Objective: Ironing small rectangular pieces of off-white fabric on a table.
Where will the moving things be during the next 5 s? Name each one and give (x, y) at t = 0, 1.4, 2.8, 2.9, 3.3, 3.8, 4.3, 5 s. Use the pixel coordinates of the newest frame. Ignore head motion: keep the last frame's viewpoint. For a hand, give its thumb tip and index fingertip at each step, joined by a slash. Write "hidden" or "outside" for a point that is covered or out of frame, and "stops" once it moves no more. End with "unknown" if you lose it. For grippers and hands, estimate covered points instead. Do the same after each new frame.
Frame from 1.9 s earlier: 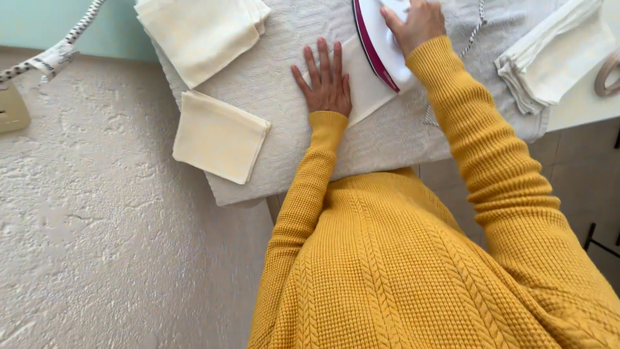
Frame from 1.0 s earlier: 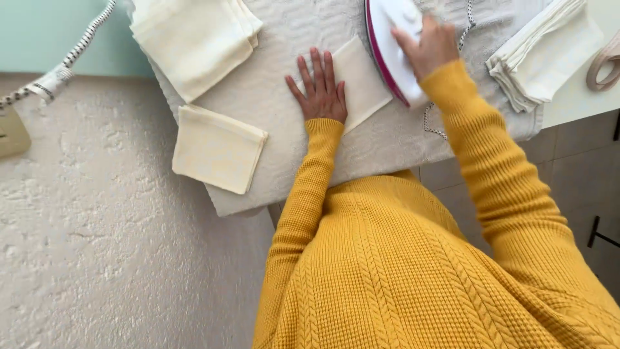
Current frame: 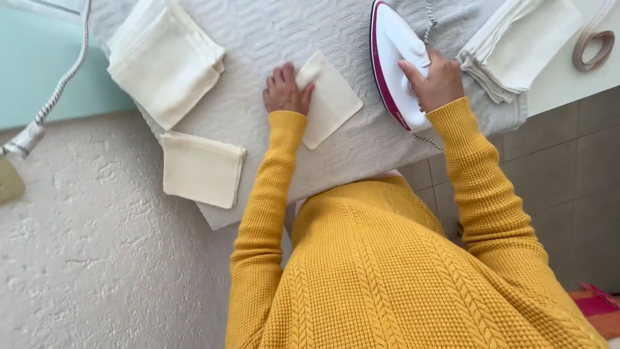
white and magenta iron: (403, 66) (336, 70) (346, 64) (345, 66) (346, 61) (368, 56) (428, 52) (352, 75)
left hand: (313, 84)/(288, 64) (328, 104)/(302, 83) (331, 101)/(305, 79) (330, 99)/(304, 77) (332, 100)/(307, 79) (326, 96)/(297, 76) (320, 84)/(315, 82) (324, 104)/(309, 83)
right hand: (400, 62)/(416, 64) (329, 68)/(349, 59) (340, 61)/(366, 53) (341, 66)/(366, 55) (343, 62)/(368, 56) (365, 50)/(390, 44) (427, 40)/(449, 44) (353, 81)/(375, 71)

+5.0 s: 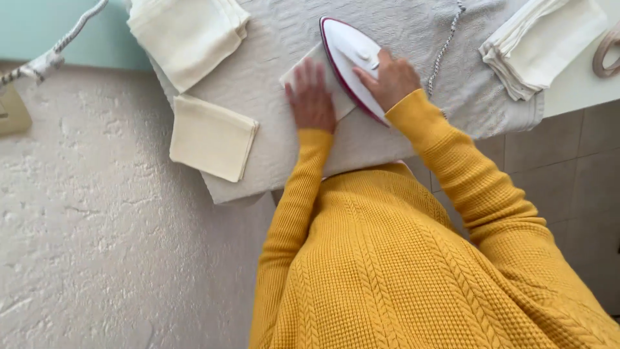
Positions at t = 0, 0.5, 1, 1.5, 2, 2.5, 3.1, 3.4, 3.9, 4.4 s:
white and magenta iron: (356, 68) (360, 69) (400, 51) (424, 34) stops
off-white fabric rectangle: (325, 87) (330, 90) (336, 85) (337, 96) (319, 126) (320, 129) (222, 163) (206, 155) stops
left hand: (325, 94)/(312, 71) (334, 91)/(316, 65) (329, 90)/(302, 65) (309, 90)/(298, 86) (290, 163)/(298, 155) (300, 142)/(281, 138) (219, 183)/(214, 172) (206, 175)/(190, 171) (187, 177)/(182, 176) (169, 173)/(169, 170)
right hand: (357, 73)/(379, 65) (355, 66)/(380, 60) (399, 45)/(425, 43) (333, 73)/(307, 50) (350, 155)/(346, 148) (308, 115)/(304, 96) (206, 163)/(201, 150) (193, 141)/(182, 124) (195, 137)/(197, 126) (194, 143)/(197, 133)

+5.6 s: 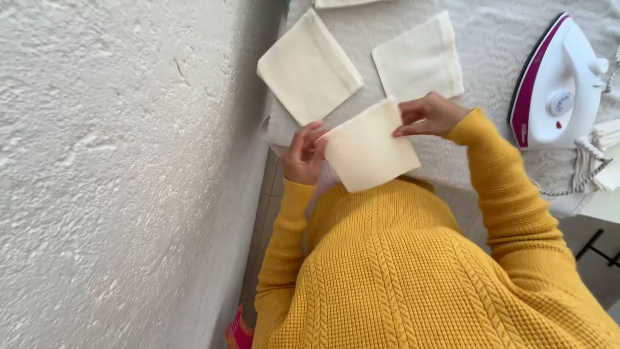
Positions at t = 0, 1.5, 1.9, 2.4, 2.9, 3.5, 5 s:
off-white fabric rectangle: (418, 62) (418, 62) (424, 65) (451, 45) stops
off-white fabric rectangle: (370, 145) (361, 135) (361, 134) (379, 132) (404, 107) (398, 103) (380, 61)
cream fabric rectangle: (371, 147) (362, 135) (361, 135) (376, 144) (400, 111) (393, 107) (388, 118)
left hand: (323, 143)/(318, 129) (327, 135)/(312, 121) (337, 140)/(318, 127) (359, 144)/(355, 140) (389, 83)/(388, 66) (373, 72)/(366, 69) (366, 86)/(365, 81)
right hand: (396, 138)/(401, 131) (420, 98)/(439, 84) (460, 43)/(469, 47) (408, 146)/(403, 102) (430, 75)/(445, 62) (426, 60)/(439, 52) (374, 69)/(384, 14)

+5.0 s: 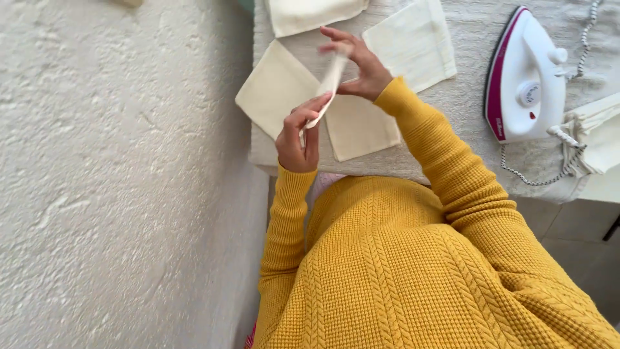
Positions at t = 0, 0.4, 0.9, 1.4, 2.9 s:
off-white fabric rectangle: (412, 47) (412, 47) (398, 48) (398, 48) hidden
off-white fabric rectangle: (327, 87) (401, 62) (404, 48) (404, 45) hidden
left hand: (312, 117)/(310, 112) (364, 43)/(358, 38) (370, 52)/(357, 28) (378, 49)/(365, 24) (255, 114)/(238, 116)
right hand: (326, 93)/(323, 44) (432, 54)/(438, 44) (432, 31)/(441, 22) (422, 30)/(443, 15) (379, 104)/(387, 92)

